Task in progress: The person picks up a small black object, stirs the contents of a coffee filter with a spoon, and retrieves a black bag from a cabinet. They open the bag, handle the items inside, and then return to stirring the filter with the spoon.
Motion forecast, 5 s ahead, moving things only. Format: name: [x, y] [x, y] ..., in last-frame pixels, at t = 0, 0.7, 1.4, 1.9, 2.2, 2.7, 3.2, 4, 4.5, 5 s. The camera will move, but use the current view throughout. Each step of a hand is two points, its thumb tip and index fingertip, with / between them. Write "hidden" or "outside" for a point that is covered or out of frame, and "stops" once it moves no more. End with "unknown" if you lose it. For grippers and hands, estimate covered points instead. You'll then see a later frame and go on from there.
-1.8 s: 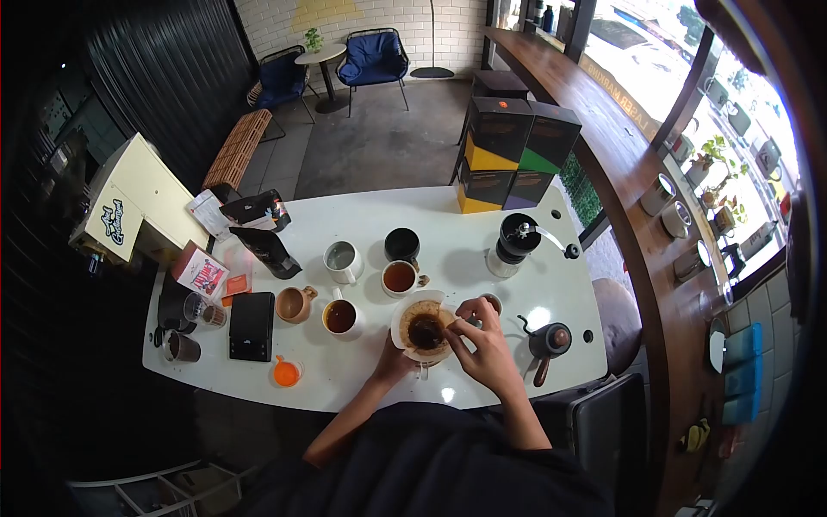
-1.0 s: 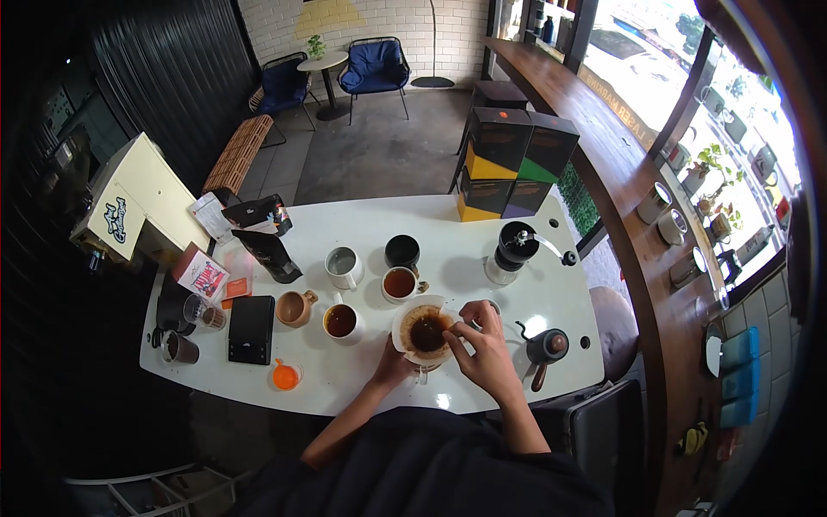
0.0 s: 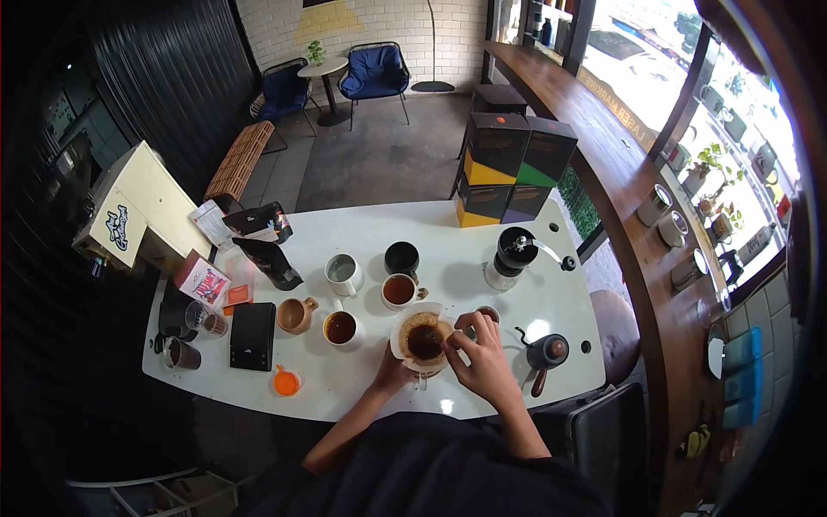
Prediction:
small metal spoon: [437, 343] [431, 342] [434, 336] [437, 338] [440, 330] [445, 331] [448, 335] [447, 323] [441, 337] [439, 346]
right hand: [446, 349]/[450, 343] [443, 348]/[449, 342] [445, 347]/[449, 340] [446, 345]/[452, 339] [447, 341]/[453, 336] [460, 333]/[465, 331] [465, 322]/[467, 325] [467, 327]/[470, 323] [449, 346]/[452, 338] [448, 347]/[452, 344]

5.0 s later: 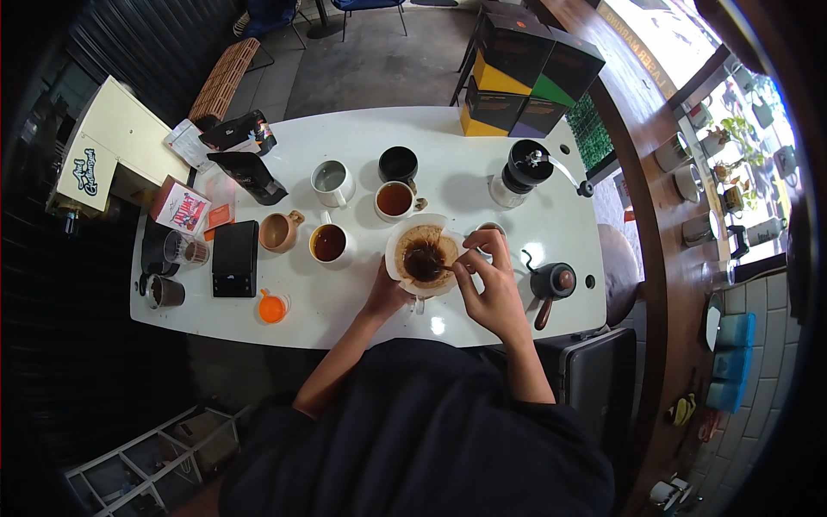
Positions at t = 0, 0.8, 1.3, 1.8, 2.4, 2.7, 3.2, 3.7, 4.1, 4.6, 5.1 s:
small metal spoon: [443, 268] [441, 258] [445, 250] [434, 266] [434, 265] [443, 251] [438, 263] [439, 264] [445, 281] stops
left hand: [438, 288]/[428, 244] [436, 289]/[427, 244] [436, 291]/[426, 251] [434, 284]/[427, 251] [437, 285]/[428, 249] [436, 287]/[426, 250] [436, 288]/[427, 250] [434, 296]/[425, 244] [390, 308]/[370, 287] [422, 395]/[422, 366] [569, 484]/[598, 423]
right hand: [454, 269]/[458, 266] [449, 269]/[453, 259] [456, 265]/[464, 258] [439, 280]/[446, 273] [445, 275]/[449, 266] [455, 267]/[461, 257] [447, 277]/[452, 265] [449, 280]/[461, 271] [449, 292]/[471, 283] [526, 342]/[541, 340] [557, 484]/[605, 457]

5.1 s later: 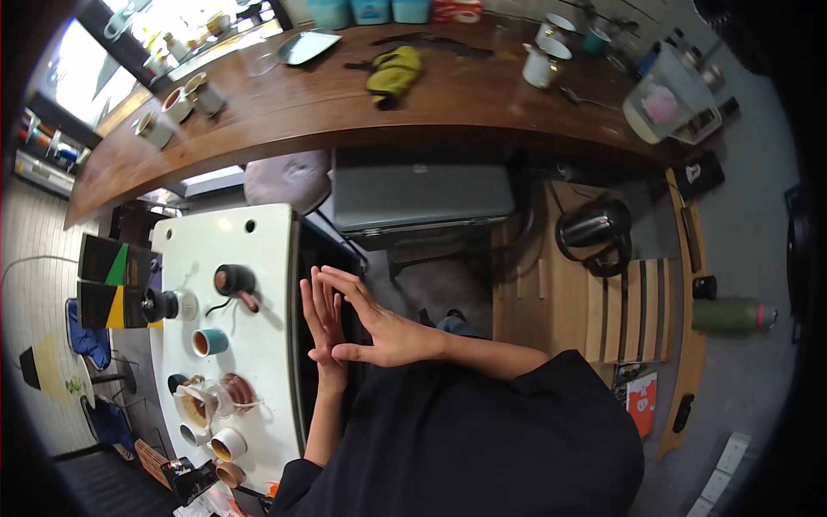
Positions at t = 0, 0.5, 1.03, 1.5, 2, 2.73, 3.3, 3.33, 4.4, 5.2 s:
left hand: [309, 359]/[299, 276] [499, 344]/[453, 274] [418, 368]/[423, 368] [370, 445]/[375, 443] [385, 436]/[377, 429] [316, 306]/[312, 308] [293, 281]/[288, 291] [294, 280]/[287, 288] [283, 302]/[278, 290] [294, 296]/[286, 300]
right hand: [332, 358]/[324, 273] [487, 359]/[468, 271] [457, 343]/[448, 349] [366, 449]/[361, 447] [390, 457]/[384, 455] [437, 346]/[432, 347] [425, 346]/[422, 348] stops

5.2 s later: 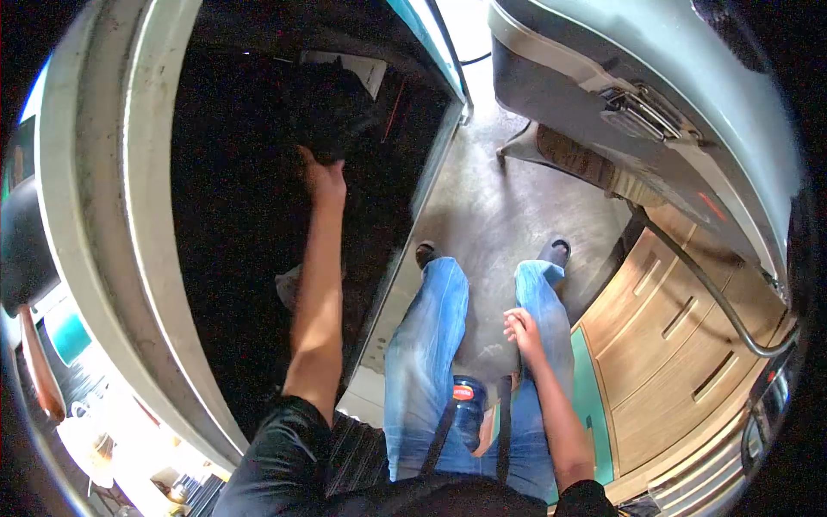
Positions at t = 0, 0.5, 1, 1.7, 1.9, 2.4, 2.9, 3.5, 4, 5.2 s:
black plastic bag: [331, 111] [412, 231] [658, 411] hidden hidden hidden hidden hidden hidden hidden
left hand: [311, 146]/[299, 146] [375, 284]/[378, 263] [522, 475]/[539, 431] unknown
right hand: [509, 317]/[504, 314] [522, 358]/[520, 337] unknown

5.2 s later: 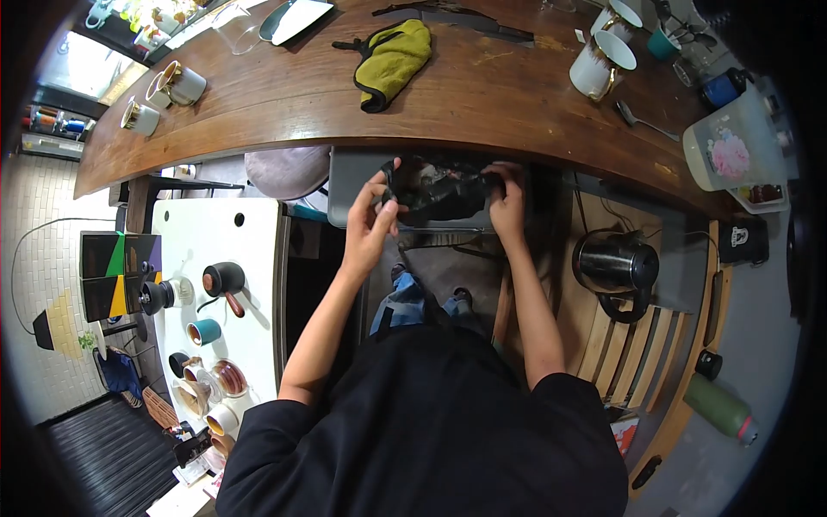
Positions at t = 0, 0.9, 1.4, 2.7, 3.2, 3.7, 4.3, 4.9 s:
black plastic bag: [439, 189] [418, 193] [428, 199] [449, 190] [444, 190] [441, 185] stops
left hand: [393, 201]/[393, 199] [327, 202]/[352, 200] [344, 207]/[373, 196] [367, 197]/[382, 158] [361, 206]/[369, 202] [379, 180]/[393, 180] [353, 268]/[382, 274] [375, 350]/[381, 344]
right hand: [494, 186]/[488, 170] [457, 234]/[458, 220] [473, 237]/[479, 232] [531, 193]/[527, 180] [496, 196]/[501, 187] [474, 188]/[476, 177] [486, 262]/[483, 266] [418, 331]/[416, 329]

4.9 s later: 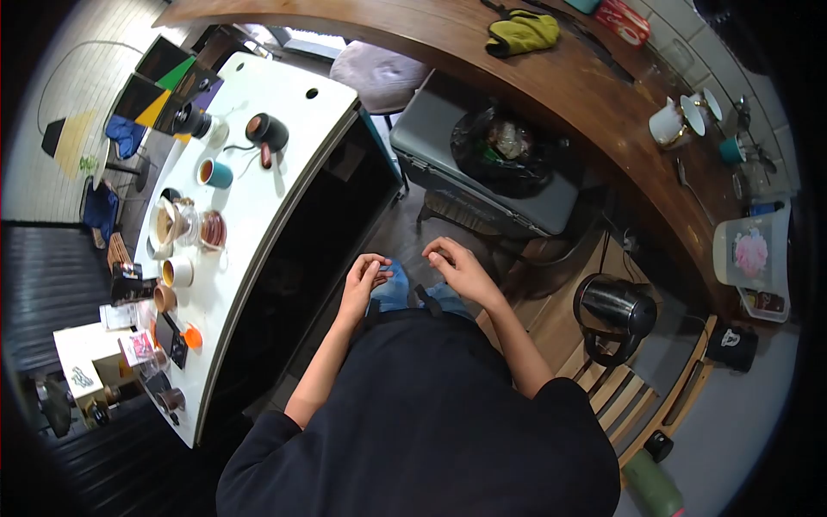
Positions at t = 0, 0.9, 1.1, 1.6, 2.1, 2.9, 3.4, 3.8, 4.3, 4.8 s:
left hand: [375, 260]/[383, 259] [253, 323]/[267, 323] [245, 314]/[265, 335] [342, 293]/[349, 282] [393, 277]/[397, 264] [237, 400]/[231, 394] [187, 313]/[181, 305] [191, 245]/[165, 244] [211, 236]/[192, 226] [206, 233]/[194, 225]
right hand: [430, 256]/[427, 255] [264, 336]/[267, 333] [276, 340]/[279, 336] [377, 307]/[373, 304] [421, 282]/[412, 293] [206, 348]/[212, 349] [177, 246]/[183, 232] [162, 221]/[162, 213] [170, 218]/[161, 212] [169, 209]/[155, 211]

